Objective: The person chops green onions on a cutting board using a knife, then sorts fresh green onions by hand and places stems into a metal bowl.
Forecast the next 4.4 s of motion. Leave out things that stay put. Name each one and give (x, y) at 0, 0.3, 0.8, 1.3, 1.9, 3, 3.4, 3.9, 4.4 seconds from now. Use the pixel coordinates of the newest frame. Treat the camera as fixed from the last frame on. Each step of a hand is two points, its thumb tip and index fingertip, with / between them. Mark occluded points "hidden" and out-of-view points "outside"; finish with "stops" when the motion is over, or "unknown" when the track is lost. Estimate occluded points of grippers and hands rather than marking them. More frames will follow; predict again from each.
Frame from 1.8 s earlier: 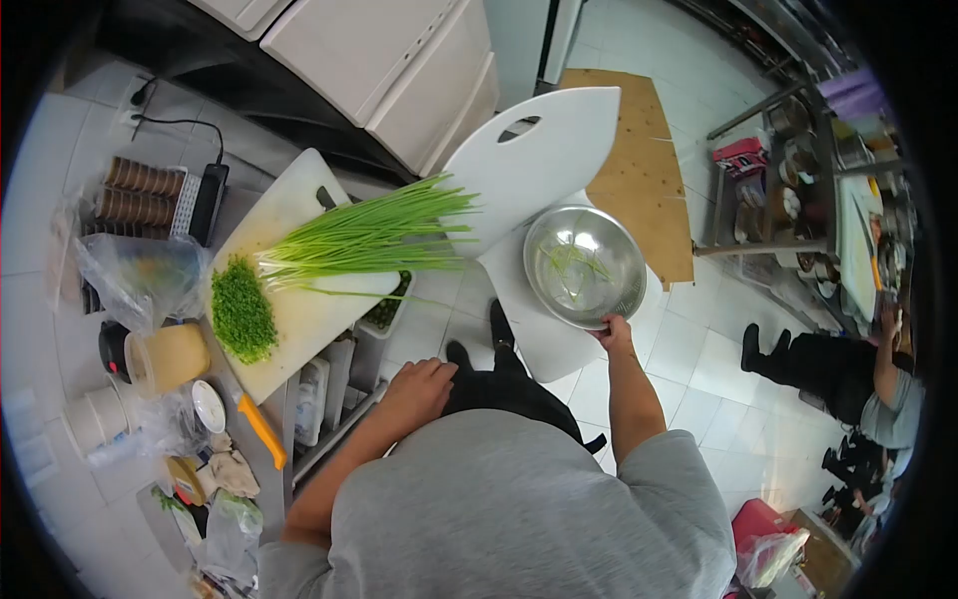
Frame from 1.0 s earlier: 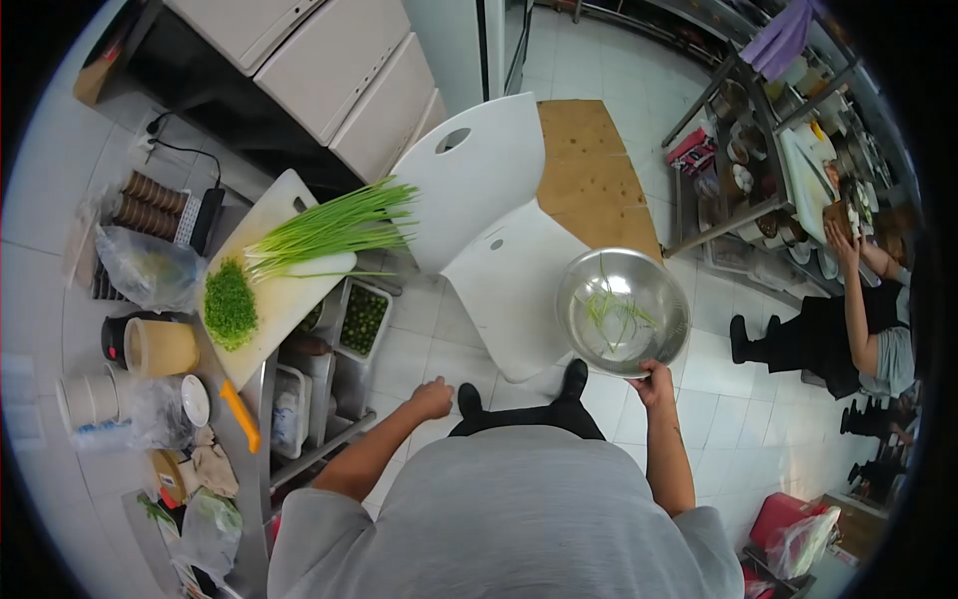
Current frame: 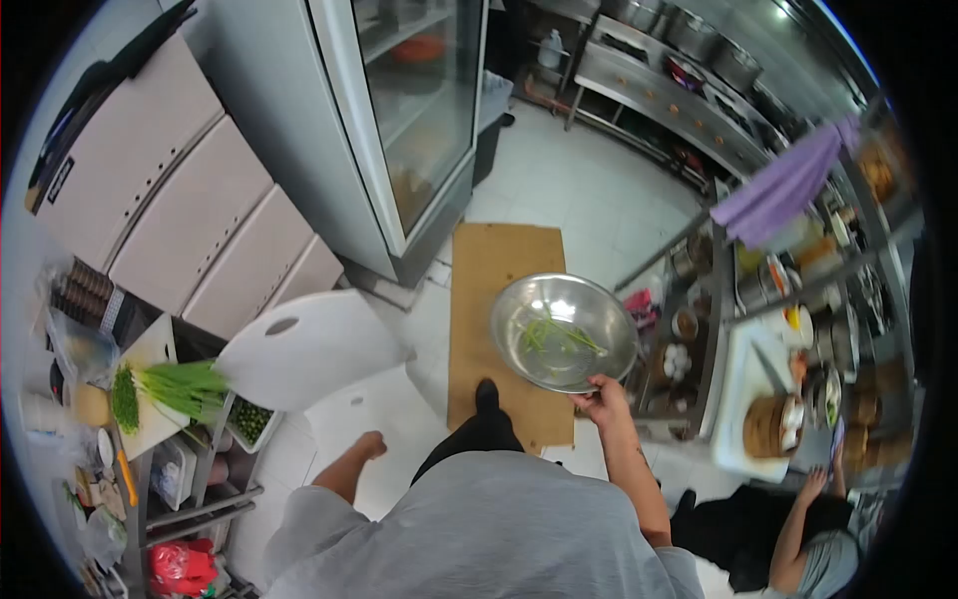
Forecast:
steel colander bowl: (563, 332) (633, 192) (517, 27) (531, 187) (359, 367) (298, 539) (321, 464) (456, 269) (548, 173)
left hand: (381, 451)/(374, 451) (444, 362)/(442, 361) (429, 337)/(427, 334) (459, 410)/(460, 412) (423, 483)/(388, 484) (351, 562)/(324, 546) (386, 505)/(383, 492) (480, 218)/(452, 189) (512, 176)/(512, 172)
right hand: (589, 377)/(587, 371) (643, 230)/(641, 228) (533, 27)/outside (535, 157)/(536, 156) (369, 290)/(339, 298) (324, 531)/(298, 508) (381, 441)/(351, 418) (551, 257)/(533, 246) (612, 191)/(606, 182)

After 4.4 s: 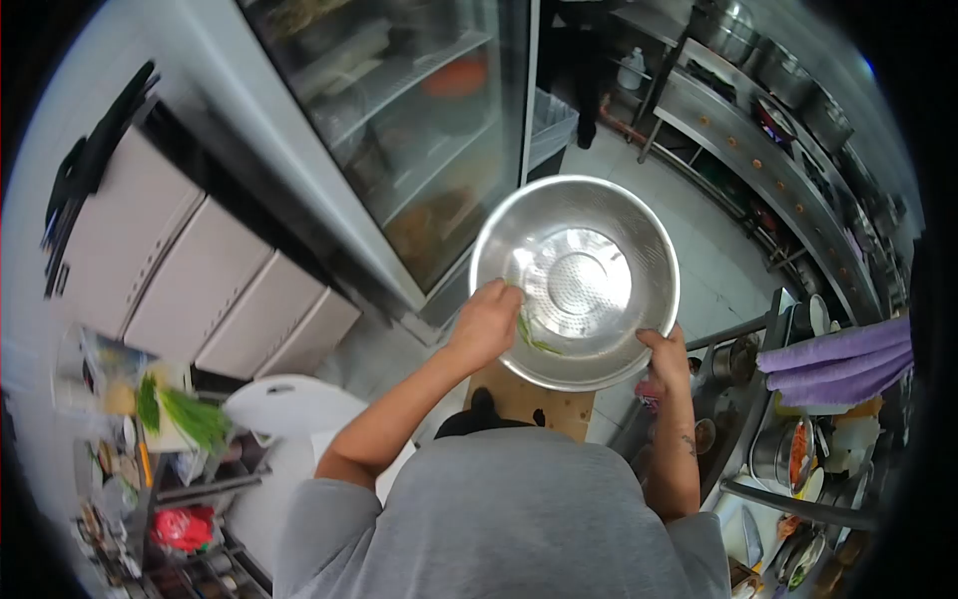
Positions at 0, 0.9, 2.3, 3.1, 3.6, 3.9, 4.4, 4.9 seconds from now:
steel colander bowl: (575, 283) hidden (379, 598) outside (294, 593) (257, 566) (250, 553) (241, 543)
left hand: (515, 309)/(516, 303) (528, 316)/(519, 312) (440, 575)/(436, 569) outside outside outside (271, 587)/(277, 586) (265, 579)/(271, 576)
right hand: (641, 334)/(641, 313) (550, 105)/(529, 93) (390, 543)/(383, 539) (342, 508)/(355, 487) (351, 425)/(377, 415) (295, 514)/(292, 500) (316, 475)/(328, 461) (295, 501)/(289, 491)

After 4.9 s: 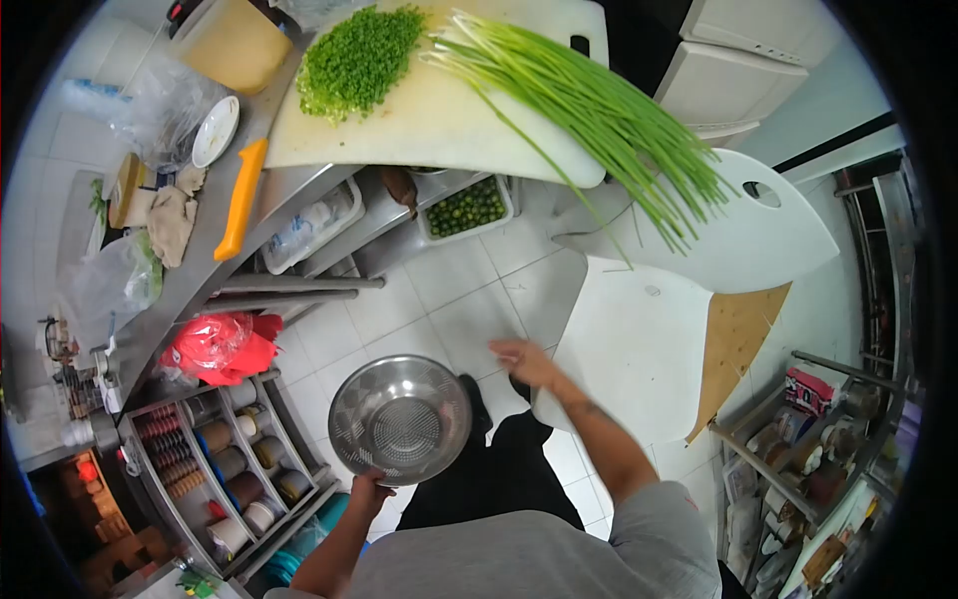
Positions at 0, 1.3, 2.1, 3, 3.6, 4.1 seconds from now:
steel colander bowl: (400, 419) (604, 337) stops
bunch of whole green onions: (587, 112) (587, 112) (580, 94) (556, 95) (234, 184) (148, 250)
orange-handled knife: (253, 156) (253, 156) (244, 148) (225, 150) (221, 154) (218, 158)
left hand: (380, 473)/(387, 467) (421, 396)/(422, 397) (231, 187)/(222, 170) (427, 62)/(440, 60) (164, 89)/(201, 79) (203, 212)/(195, 178)
right hand: (514, 352)/(504, 332) (467, 367)/(463, 354) (477, 102)/(510, 10) (482, 18)/(492, 15) (172, 171)/(200, 91) (177, 199)/(210, 150)

